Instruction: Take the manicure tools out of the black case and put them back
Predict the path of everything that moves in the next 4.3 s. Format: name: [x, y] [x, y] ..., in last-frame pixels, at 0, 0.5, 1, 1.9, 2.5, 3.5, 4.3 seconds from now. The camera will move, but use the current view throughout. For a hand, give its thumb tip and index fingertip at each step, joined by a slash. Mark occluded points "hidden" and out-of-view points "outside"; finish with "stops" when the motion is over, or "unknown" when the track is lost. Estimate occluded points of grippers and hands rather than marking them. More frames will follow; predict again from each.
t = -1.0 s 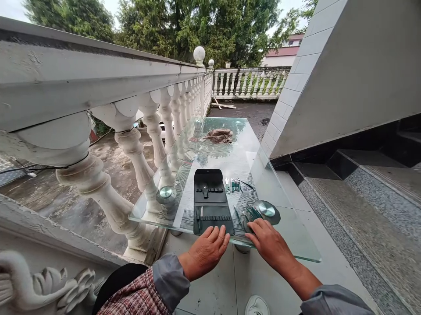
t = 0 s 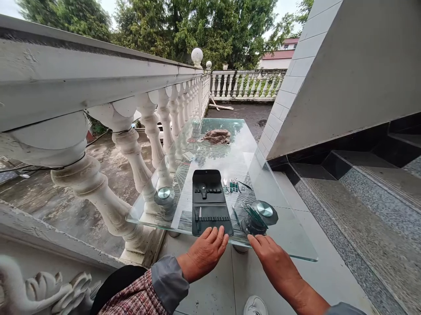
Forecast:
green manicure tool with flat steel tip: [240, 223] [234, 215] [217, 208] [217, 212] stops
right hand: [263, 248]/[247, 239] [235, 220]/[229, 201] [216, 201]/[216, 194] [217, 207]/[211, 207] [259, 211]/[258, 214] [261, 212]/[262, 216] [260, 206]/[260, 212]

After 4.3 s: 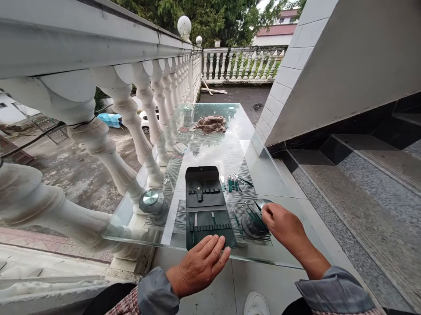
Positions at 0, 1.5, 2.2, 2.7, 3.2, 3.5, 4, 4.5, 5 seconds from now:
slim green manicure tool: [259, 207] [217, 211] [217, 213] [218, 216] [218, 219] [219, 222] stops
right hand: [265, 211]/[265, 217] [215, 212]/[217, 210] [215, 213]/[217, 211] [219, 212]/[215, 200] [221, 212]/[216, 209] [221, 214]/[216, 214] [242, 204]/[234, 193] [272, 215]/[271, 218] [263, 216]/[263, 220]

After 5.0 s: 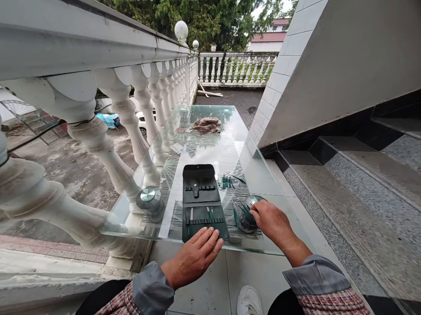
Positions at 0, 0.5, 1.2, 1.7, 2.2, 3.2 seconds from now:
slim green manicure tool: [250, 208] [253, 201] [244, 199] [221, 205] [219, 212] [219, 218]
right hand: [255, 210]/[254, 214] [257, 210]/[254, 213] [246, 203]/[246, 204] [217, 204]/[215, 193] [216, 203]/[213, 196] [230, 198]/[226, 187]

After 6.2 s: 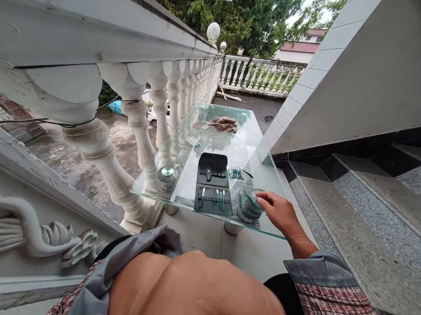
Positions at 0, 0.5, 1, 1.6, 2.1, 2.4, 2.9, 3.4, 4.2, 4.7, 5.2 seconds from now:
thin green manicure pick: hidden hidden [248, 206] [254, 213] [251, 218] [250, 209] [248, 195] [233, 184] [228, 190] [227, 195] [227, 196]
right hand: [257, 199]/[255, 198] [250, 201]/[248, 199] [251, 205]/[245, 203] [255, 214]/[253, 208] [252, 224]/[249, 217] [257, 225]/[248, 220] [246, 192]/[244, 196] [231, 182]/[231, 175] [228, 185]/[226, 180] [228, 187]/[224, 186] [232, 189]/[224, 187]

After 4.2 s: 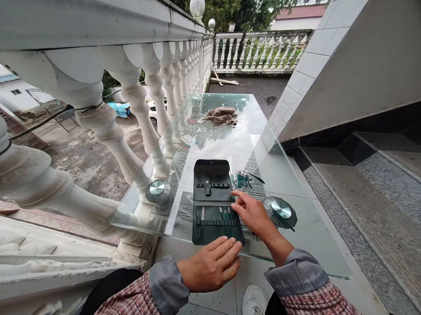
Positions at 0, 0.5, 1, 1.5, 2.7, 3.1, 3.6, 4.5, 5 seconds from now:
thin green manicure pick: [234, 207] [233, 214] [234, 215] [233, 214] [235, 204] [234, 211] [235, 215] stops
right hand: [234, 203]/[229, 194] [234, 206]/[228, 202] [239, 208]/[229, 204] [231, 208]/[233, 212] [235, 191]/[235, 192] [234, 198]/[229, 200] [242, 207]/[230, 200] [285, 198]/[282, 192] [302, 216]/[300, 218]

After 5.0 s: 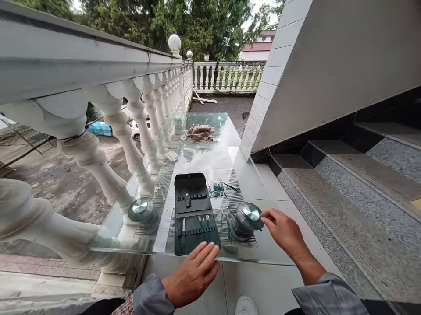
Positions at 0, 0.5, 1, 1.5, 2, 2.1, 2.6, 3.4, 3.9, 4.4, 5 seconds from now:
thin green manicure pick: hidden [235, 216] [232, 215] [232, 217] [229, 213] [223, 214] [215, 213] [213, 219] [214, 223] stops
right hand: [264, 218]/[264, 220] [243, 218]/[243, 222] [238, 218]/[239, 221] [238, 218]/[239, 223] [229, 208]/[227, 204] [223, 209]/[220, 202] [213, 210]/[212, 204] [211, 212]/[207, 211] [213, 216]/[210, 218] [238, 201]/[236, 199] [252, 215]/[250, 213]

